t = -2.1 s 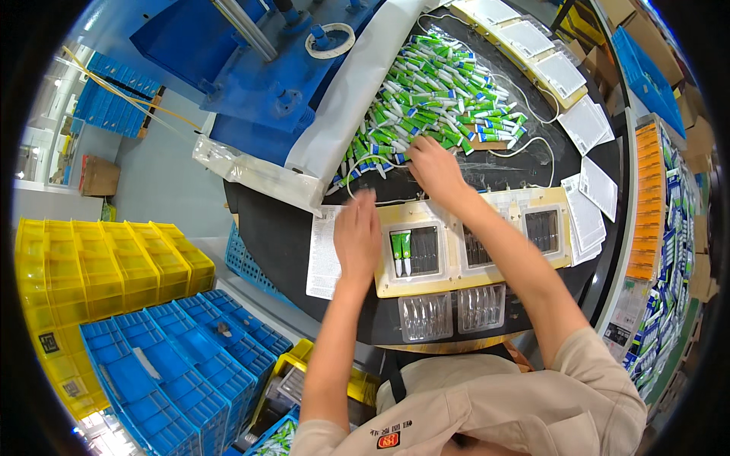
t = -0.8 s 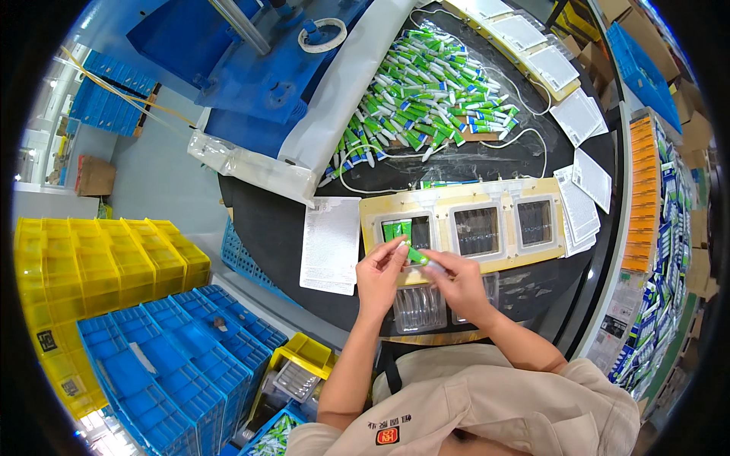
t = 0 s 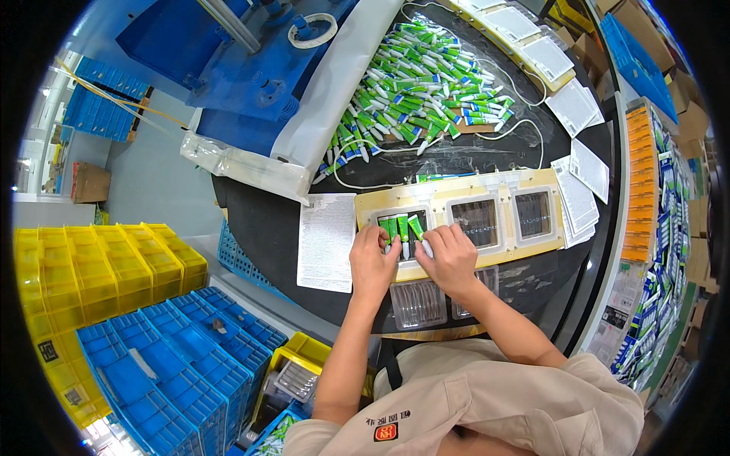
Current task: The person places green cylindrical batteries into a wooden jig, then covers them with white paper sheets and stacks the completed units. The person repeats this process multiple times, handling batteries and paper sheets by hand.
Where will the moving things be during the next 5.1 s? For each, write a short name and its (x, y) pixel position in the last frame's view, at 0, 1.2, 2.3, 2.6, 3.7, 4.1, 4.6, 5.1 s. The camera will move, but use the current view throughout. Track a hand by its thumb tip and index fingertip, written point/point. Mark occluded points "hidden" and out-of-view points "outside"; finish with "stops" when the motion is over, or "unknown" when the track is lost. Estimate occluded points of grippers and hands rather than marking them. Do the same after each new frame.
green and white tube: hidden (436, 216) (424, 233) stops
green and white tube: hidden hidden hidden (441, 173) (454, 221) stops
green and white tube: hidden hidden (449, 132) (487, 148) (464, 221) (464, 224) (463, 224) (462, 218)
left hand: (395, 239)/(384, 239) (421, 265)/(417, 238) (422, 129)/(428, 123) (428, 191)/(424, 180) (456, 241)/(451, 224) (454, 241)/(451, 223) (446, 236)/(446, 215) (455, 239)/(454, 221)
right hand: (424, 242)/(427, 236) (448, 226)/(446, 215) (441, 138)/(453, 138) (484, 158)/(486, 151) (467, 237)/(466, 223) stops

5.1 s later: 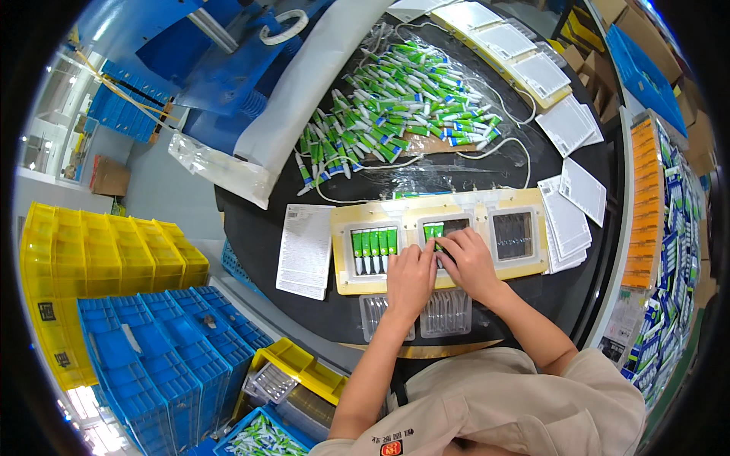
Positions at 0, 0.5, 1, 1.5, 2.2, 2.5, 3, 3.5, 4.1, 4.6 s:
green and white tube: hidden (303, 173) (386, 257) (455, 239) (449, 237) (449, 247) (449, 234) stops
green and white tube: hidden (374, 141) (465, 245) (464, 238) stops
green and white tube: hidden hidden hidden hidden hidden hidden hidden (453, 140) (493, 226) (476, 237)
left hand: (432, 258)/(431, 239) (312, 187)/(308, 188) (386, 266)/(381, 272) (455, 252)/(448, 259) (452, 251)/(442, 259) (459, 262)/(453, 267) (446, 270)/(444, 249) (463, 282)/(458, 251) (459, 277)/(456, 245) (456, 271)/(454, 242)
right hand: (442, 256)/(442, 242) (371, 158)/(383, 152) (476, 264)/(465, 246) (467, 255)/(458, 238) (464, 246)/(460, 234) (456, 256)/(455, 247) (451, 240)/(454, 232) (451, 145)/(459, 136) (494, 238)/(493, 225) (476, 251)/(470, 236)

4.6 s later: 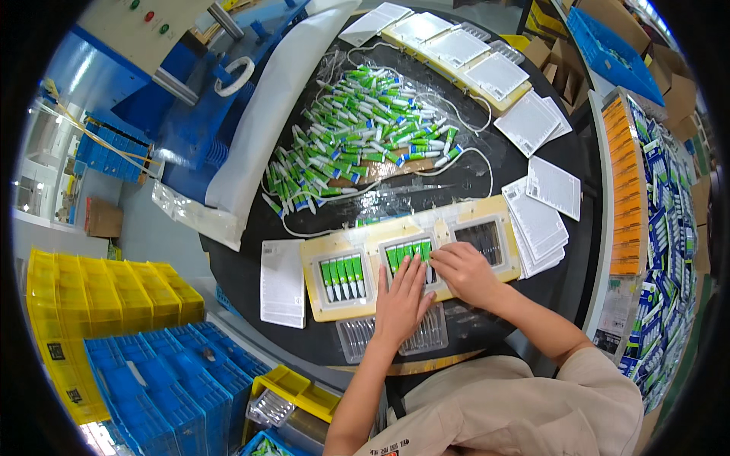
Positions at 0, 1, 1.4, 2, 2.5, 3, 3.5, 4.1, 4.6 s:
green and white tube: (449, 156) (449, 156) (449, 156) (448, 157) (466, 155) (477, 241) stops
green and white tube: hidden hidden hidden hidden hidden hidden (414, 131) (492, 244) (487, 234)
green and white tube: hidden (452, 140) (452, 140) (452, 140) (452, 140) (452, 140) (436, 131) (510, 246) (503, 237)
left hand: (428, 288)/(421, 260) (458, 273)/(466, 260) (465, 278)/(468, 259) (460, 275)/(463, 253) (470, 286)/(476, 258) (466, 286)/(466, 253) (415, 155)/(417, 148) (473, 251)/(484, 239) (477, 263)/(485, 249)
right hand: (443, 266)/(435, 253) (492, 264)/(490, 252) (474, 264)/(481, 256) (459, 165)/(456, 159) (477, 169)/(475, 163) (480, 258)/(482, 244) (450, 147)/(447, 142) (504, 255)/(507, 242) (501, 265)/(501, 247)

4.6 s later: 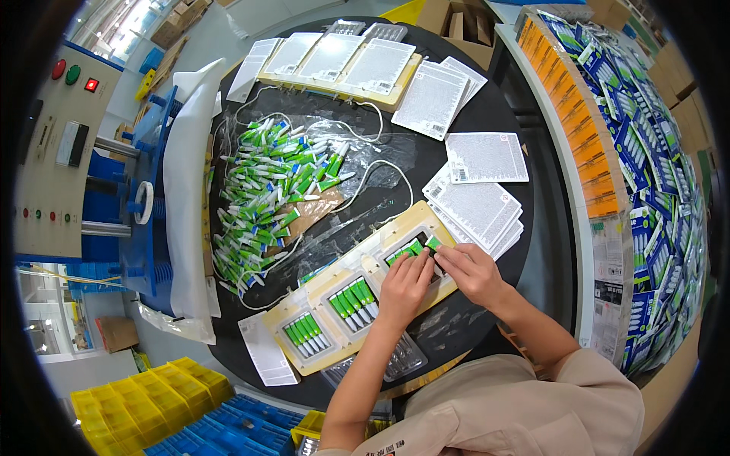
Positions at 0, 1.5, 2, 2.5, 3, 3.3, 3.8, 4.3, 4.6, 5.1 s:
green and white tube: (419, 249) (426, 262) hidden hidden hidden hidden hidden hidden hidden hidden
white printed backing card: (487, 157) (488, 194) (424, 269) (427, 258) (421, 259) (425, 268) stops
white printed backing card: hidden hidden (471, 196) (471, 196) (471, 196) (471, 196) (473, 194) (371, 295) (375, 278) (374, 279)
white printed backing card: (267, 350) (268, 341) (270, 341) (265, 349) (266, 357) (266, 357) (273, 343) (252, 355) (312, 346) (313, 330)
left hand: (427, 274)/(429, 258) (288, 377)/(273, 351) (292, 372)/(279, 351) (299, 372)/(282, 352) (397, 319)/(377, 290) (343, 340)/(322, 319) (288, 372)/(277, 355) (268, 379)/(258, 368) (337, 370)/(328, 355) (341, 358)/(335, 340)
right hand: (451, 269)/(442, 253) (513, 210)/(506, 195) (437, 316)/(424, 306) (442, 293)/(427, 276) (434, 301)/(410, 275) (473, 268)/(450, 227) (497, 222)/(479, 208) (399, 329)/(381, 316) (397, 321)/(383, 306) (389, 332)/(359, 300)

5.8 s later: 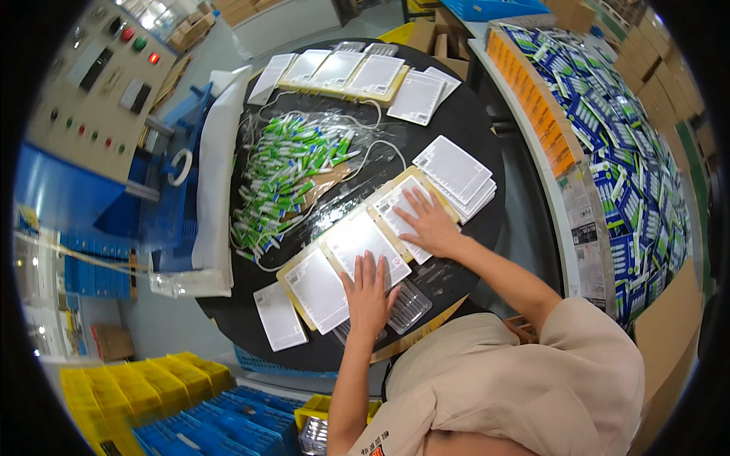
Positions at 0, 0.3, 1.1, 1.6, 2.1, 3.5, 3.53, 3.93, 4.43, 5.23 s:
white printed backing card: (413, 217) (409, 219) (299, 70) stops
white printed backing card: (366, 249) (363, 253) (331, 69) stops
bunch of sealed blister packs: hidden hidden (344, 66) (344, 66) (383, 224) (540, 66) (556, 63) hidden hidden hidden
clear plastic blister tray: hidden hidden hidden hidden hidden (361, 316) (360, 315) (359, 322) (313, 284) (311, 287)
left hand: (396, 288)/(380, 259) (392, 289)/(380, 260) (328, 392)/(338, 384) (357, 375)/(370, 361) (309, 362)/(317, 342) (363, 341)/(360, 338) (363, 341)/(360, 338) (360, 347)/(358, 349) (327, 304)/(323, 299) (403, 335)/(403, 321)
right hand: (400, 236)/(395, 206) (388, 232)/(388, 200) (504, 157)/(501, 166) (494, 217)/(486, 208) (405, 269)/(387, 257) (560, 97)/(553, 97) (577, 85)/(567, 85) (418, 312)/(412, 295) (422, 305)/(421, 301) (409, 311)/(410, 306)

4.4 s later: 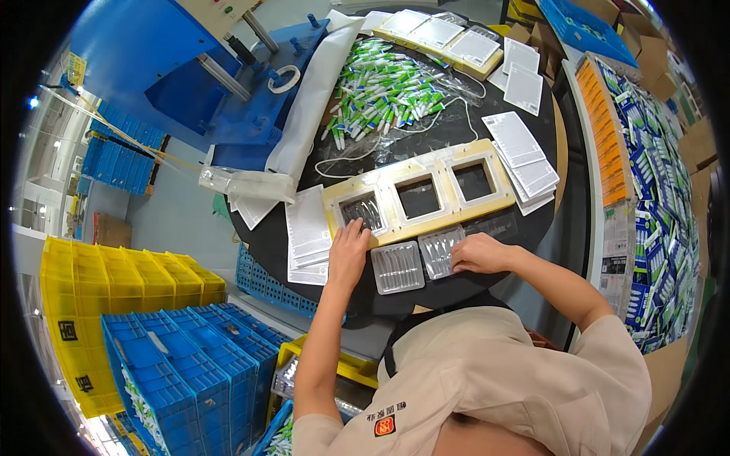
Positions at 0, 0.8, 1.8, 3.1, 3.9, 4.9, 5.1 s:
clear plastic blister tray: (443, 252) (432, 251) (460, 219) (418, 195) stops
clear plastic blister tray: hidden hidden (449, 250) (459, 171) (471, 177) stops
left hand: (365, 240)/(363, 234) (428, 296)/(434, 282) (431, 307)/(443, 285) (429, 253)/(426, 225) (358, 157)/(353, 154) (352, 240)/(350, 230) (350, 239)/(348, 228)
right hand: (457, 272)/(458, 269) (439, 275)/(442, 271) (477, 221)/(475, 221) (453, 184)/(453, 183) (462, 148)/(461, 143) (375, 228)/(359, 220) (376, 231)/(362, 222)

